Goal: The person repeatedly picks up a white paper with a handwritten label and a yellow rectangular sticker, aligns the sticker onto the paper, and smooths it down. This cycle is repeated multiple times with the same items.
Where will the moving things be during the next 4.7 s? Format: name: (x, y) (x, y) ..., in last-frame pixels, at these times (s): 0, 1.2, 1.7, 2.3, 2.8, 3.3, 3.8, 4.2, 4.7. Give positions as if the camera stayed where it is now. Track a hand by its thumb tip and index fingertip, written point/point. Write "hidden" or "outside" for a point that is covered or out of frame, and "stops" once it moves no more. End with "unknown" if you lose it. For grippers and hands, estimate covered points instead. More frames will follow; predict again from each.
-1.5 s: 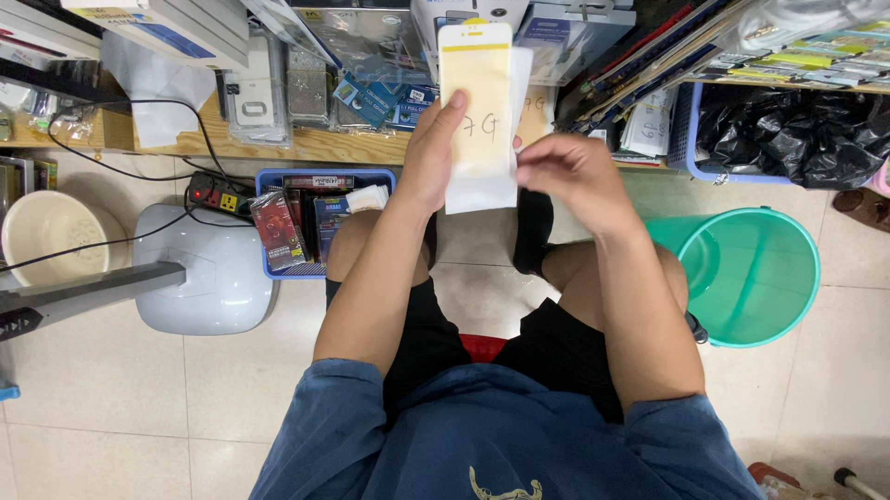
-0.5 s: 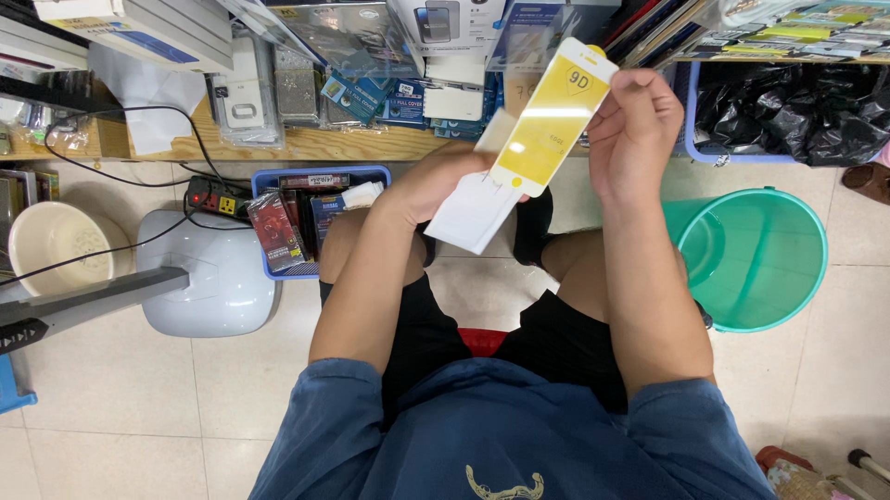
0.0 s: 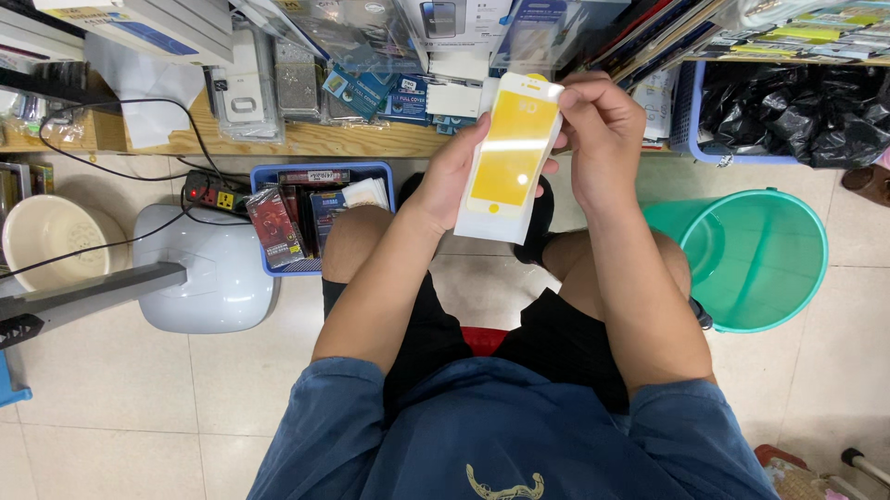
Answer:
white paper sleeve marked 7G: (501, 164) (463, 145) (436, 125) (435, 115) (488, 134) (430, 117) (411, 111) (449, 120) (486, 145)
yellow 9D screen protector: (515, 146) (486, 143) (449, 120) (443, 119) (490, 140) (440, 113) (419, 106) (458, 122) (492, 147)
left hand: (489, 114)/(548, 117) (460, 104)/(493, 115) (412, 77)/(439, 103) (406, 77)/(468, 73) (461, 105)/(510, 91) (399, 81)/(460, 58) (372, 74)/(436, 45) (416, 86)/(477, 62) (460, 115)/(511, 110)
right hand: (565, 95)/(567, 103) (510, 158)/(511, 83) (462, 223)/(444, 160) (457, 245)/(437, 188) (504, 157)/(521, 68) (441, 236)/(422, 171) (459, 229)/(437, 172) (457, 237)/(433, 175) (490, 205)/(465, 131)

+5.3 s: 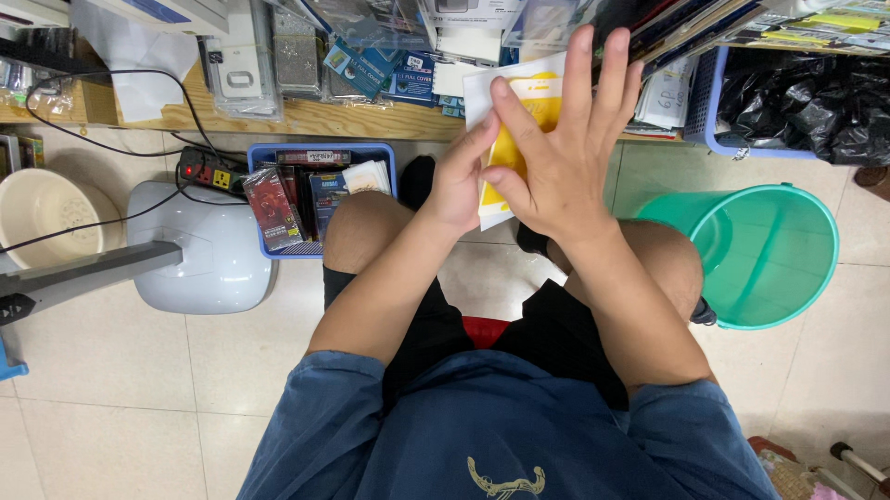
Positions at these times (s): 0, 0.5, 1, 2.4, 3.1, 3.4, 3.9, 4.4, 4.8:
white paper sleeve marked 7G: (512, 142) (504, 133) (492, 125) (447, 98) (482, 121) (488, 127) (434, 103) (440, 102) (432, 96)
yellow 9D screen protector: (523, 139) (514, 136) (506, 133) (455, 99) (479, 138) (484, 147) (443, 111) (440, 110) (434, 105)
left hand: (497, 119)/(525, 88) (481, 106)/(519, 86) (497, 108)/(511, 80) (438, 70)/(462, 60) (481, 87)/(492, 86) (500, 99)/(509, 95) (427, 57)/(461, 77) (413, 49)/(474, 69) (377, 44)/(457, 58)
right hand: (489, 187)/(491, 88) (529, 162)/(543, 61) (550, 149)/(579, 48) (501, 236)/(478, 168) (493, 175)/(503, 103) (494, 179)/(490, 97) (445, 217)/(431, 184) (447, 210)/(435, 194) (452, 211)/(436, 185)

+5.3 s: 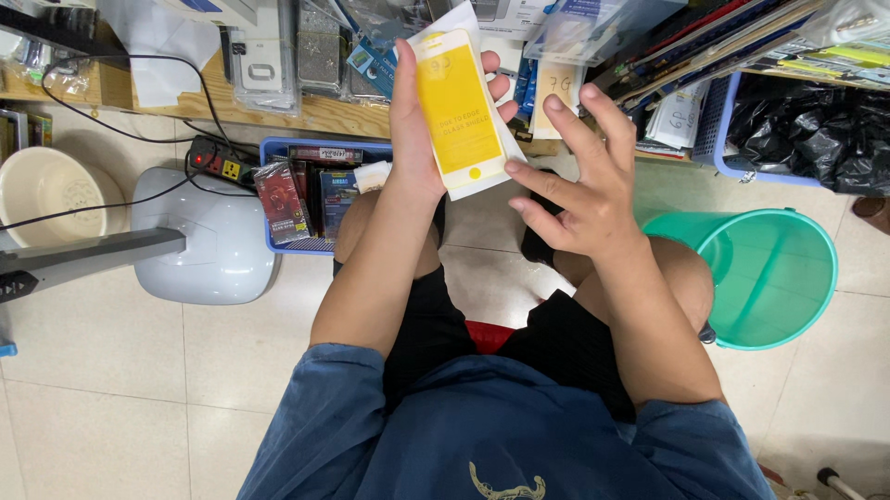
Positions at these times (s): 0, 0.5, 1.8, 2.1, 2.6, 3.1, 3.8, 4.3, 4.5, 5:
white paper sleeve marked 7G: (462, 100) (538, 129) (557, 140) (525, 117) (533, 128) (536, 129) (534, 128) (549, 133) (560, 105) (572, 130)
yellow 9D screen protector: (459, 108) (529, 137) (571, 145) (628, 155) (620, 179) (617, 163) (615, 166) (618, 147) (644, 123) (649, 111)
left hand: (398, 47)/(484, 57) (532, 136)/(549, 116) (546, 137)/(567, 117) (500, 100)/(515, 109) (507, 109)/(527, 112) (509, 107)/(518, 115) (523, 107)/(515, 88) (531, 112)/(522, 113) (531, 113)/(502, 125) (530, 140)/(530, 137)
right hand: (515, 199)/(504, 166) (540, 184)/(561, 103) (561, 116)/(587, 80) (685, 112)/(609, 73) (684, 133)/(628, 104) (669, 118)/(614, 81) (669, 123)/(611, 89) (670, 94)/(609, 68) (713, 102)/(682, 63) (733, 92)/(723, 84)

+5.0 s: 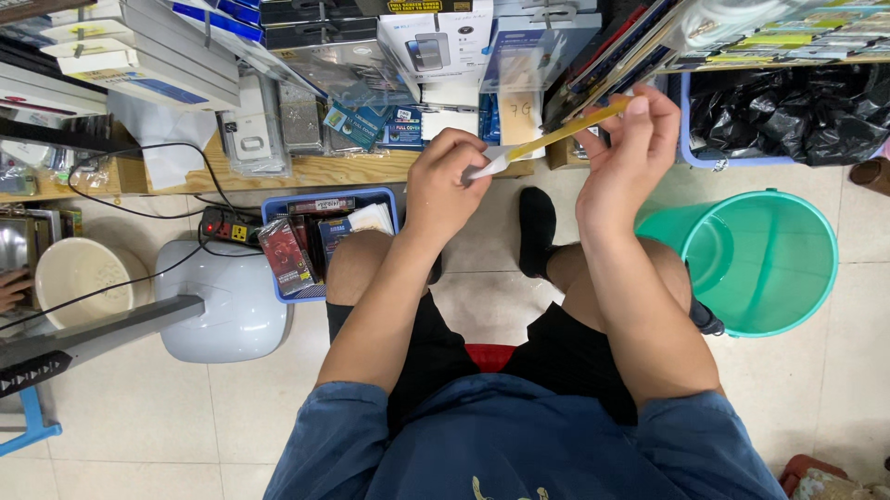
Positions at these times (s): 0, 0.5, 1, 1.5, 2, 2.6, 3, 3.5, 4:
white paper sleeve marked 7G: (489, 162) (500, 188) (490, 190) (480, 186) (505, 155) (527, 128) (529, 128) (515, 124) (515, 124)
yellow 9D screen protector: (563, 133) (499, 177) (489, 186) (477, 193) (503, 163) (524, 133) (525, 132) (505, 131) (505, 131)
left hand: (483, 171)/(479, 169) (505, 168)/(499, 168) (498, 158)/(489, 163) (492, 156)/(484, 161) (448, 128)/(410, 99) (488, 164)/(482, 147) (509, 203)/(504, 183) (385, 196)/(378, 195) (359, 267)/(353, 268)
right hand: (643, 103)/(639, 96) (534, 130)/(520, 119) (519, 154)/(505, 138) (501, 160)/(494, 153) (503, 188)/(513, 179) (533, 157)/(535, 160) (547, 152)/(554, 160) (396, 205)/(399, 202) (403, 321)/(392, 266)

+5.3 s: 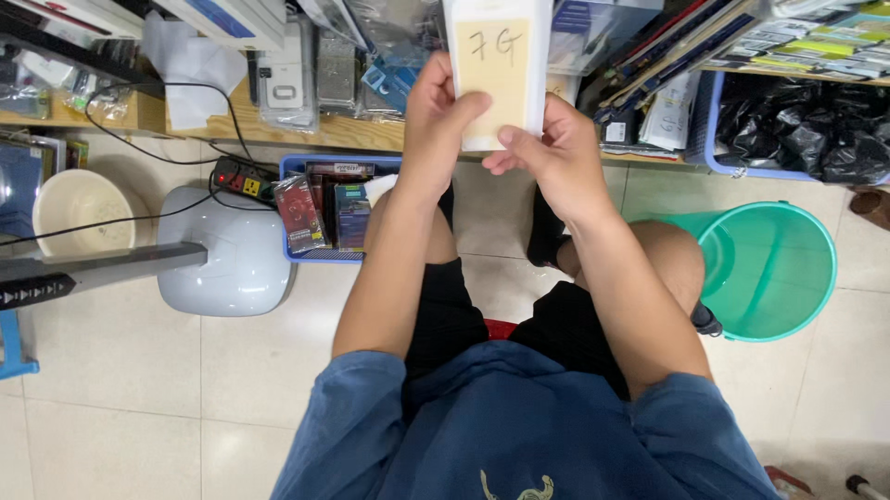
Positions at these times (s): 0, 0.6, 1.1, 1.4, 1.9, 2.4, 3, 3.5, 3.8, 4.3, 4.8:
white paper sleeve marked 7G: (496, 67) (524, 96) (509, 93) (508, 106) (546, 192) (518, 181) (523, 195) (521, 187) (521, 170) (507, 153) (484, 140)
yellow 9D screen protector: (492, 72) (520, 93) (503, 78) (502, 74) (574, 139) (576, 121) (541, 157) (525, 173) (521, 173) (507, 157) (482, 138)
left hand: (485, 101)/(472, 80) (525, 85)/(529, 96) (524, 66)/(525, 81) (520, 73)/(519, 84) (564, 171)/(572, 168) (524, 158)/(539, 155) (515, 130)/(552, 133) (521, 115)/(573, 130) (514, 118)/(571, 132) (494, 100)/(531, 100) (473, 83)/(511, 86)
right hand: (496, 139)/(502, 120) (520, 136)/(521, 105) (520, 140)/(524, 139) (535, 145)/(530, 136) (663, 102)/(608, 56) (680, 62)/(636, 28) (626, 90)/(577, 68) (601, 107)/(554, 87) (583, 115)/(560, 69) (556, 141)/(566, 64) (538, 189)/(523, 113)

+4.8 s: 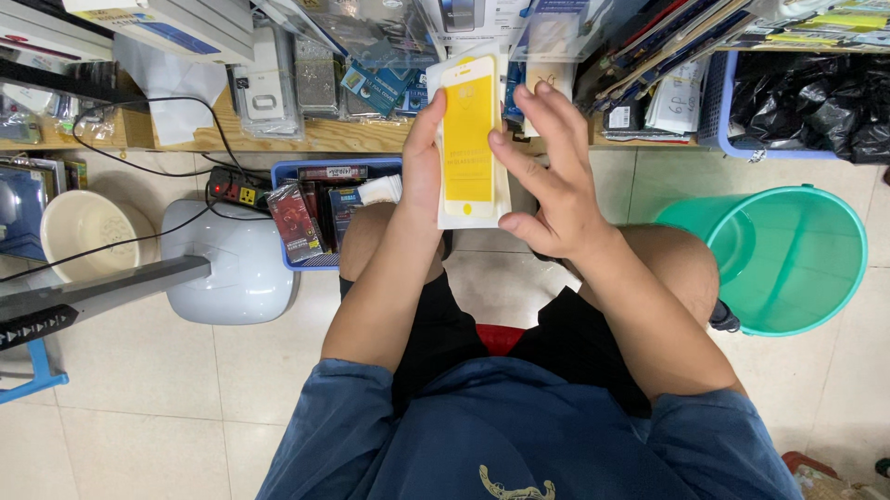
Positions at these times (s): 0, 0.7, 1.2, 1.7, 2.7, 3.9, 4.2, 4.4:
white paper sleeve marked 7G: (469, 144) (478, 143) (491, 150) (444, 117) (491, 164) (447, 129) (442, 125) (471, 132)
yellow 9D screen protector: (469, 139) (479, 148) (498, 157) (449, 117) (491, 164) (447, 127) (442, 124) (474, 139)
left hand: (442, 95)/(487, 93) (445, 98)/(497, 96) (473, 106)/(508, 112) (402, 77)/(465, 58) (485, 116)/(514, 114) (402, 84)/(475, 81) (392, 79)/(468, 66) (429, 100)/(488, 71)
right hand: (512, 219)/(492, 134) (536, 222)/(516, 137) (537, 177)/(548, 86) (493, 216)/(482, 145) (494, 205)/(480, 129) (472, 246)/(452, 187) (493, 238)/(469, 181) (517, 221)/(504, 147)

